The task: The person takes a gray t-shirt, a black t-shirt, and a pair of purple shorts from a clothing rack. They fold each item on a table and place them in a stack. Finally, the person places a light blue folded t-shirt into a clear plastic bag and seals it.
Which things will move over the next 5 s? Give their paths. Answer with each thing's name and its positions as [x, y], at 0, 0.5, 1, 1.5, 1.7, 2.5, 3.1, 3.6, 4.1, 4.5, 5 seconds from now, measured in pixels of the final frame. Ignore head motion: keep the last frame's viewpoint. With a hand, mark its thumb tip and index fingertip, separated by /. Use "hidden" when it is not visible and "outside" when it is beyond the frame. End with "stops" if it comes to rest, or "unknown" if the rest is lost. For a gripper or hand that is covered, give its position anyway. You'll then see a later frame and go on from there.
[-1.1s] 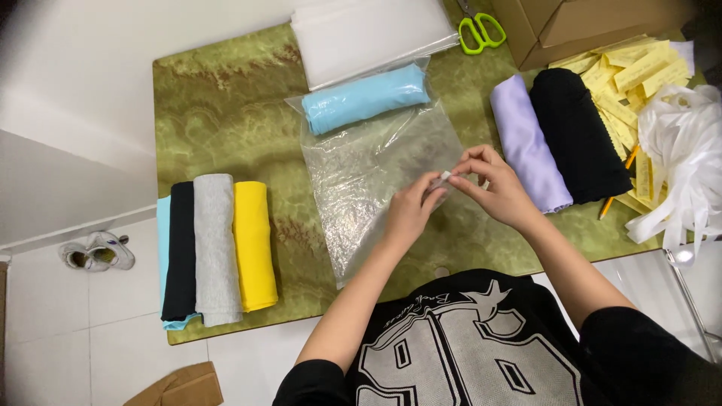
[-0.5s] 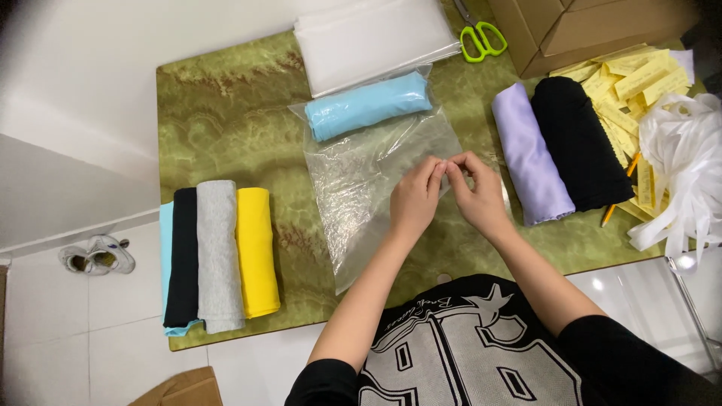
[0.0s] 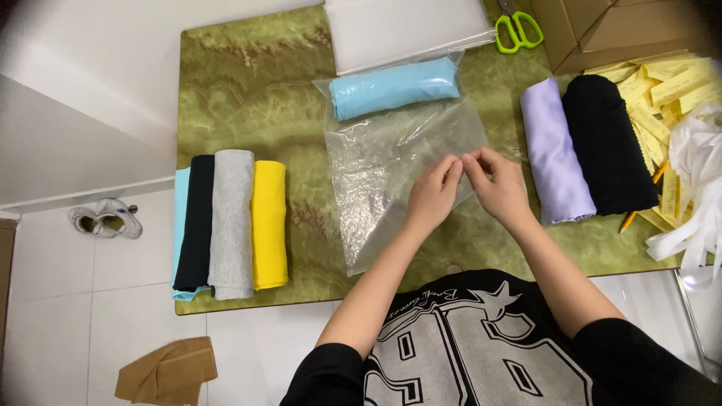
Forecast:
clear plastic bag with rolled light blue t-shirt: [400, 152] [400, 138] [402, 140] [409, 157] [410, 156] [391, 61] [397, 130] [399, 159] stops
left hand: [460, 163]/[462, 172] [406, 211]/[404, 219] [342, 233]/[338, 240] [337, 187]/[329, 183] [339, 172]/[334, 171] [291, 39]/[296, 50] [326, 176]/[323, 185] [341, 221]/[333, 227] [377, 192]/[360, 163] [382, 209]/[366, 185] [378, 211]/[357, 186]
right hand: [465, 157]/[463, 168] [493, 132]/[485, 140] [498, 130]/[500, 150] [498, 128]/[495, 132] [482, 130]/[486, 133] [483, 2]/[477, 16] [489, 149]/[489, 155] [485, 188]/[490, 188] [404, 192]/[400, 173] [403, 212]/[393, 189] [453, 186]/[463, 159]

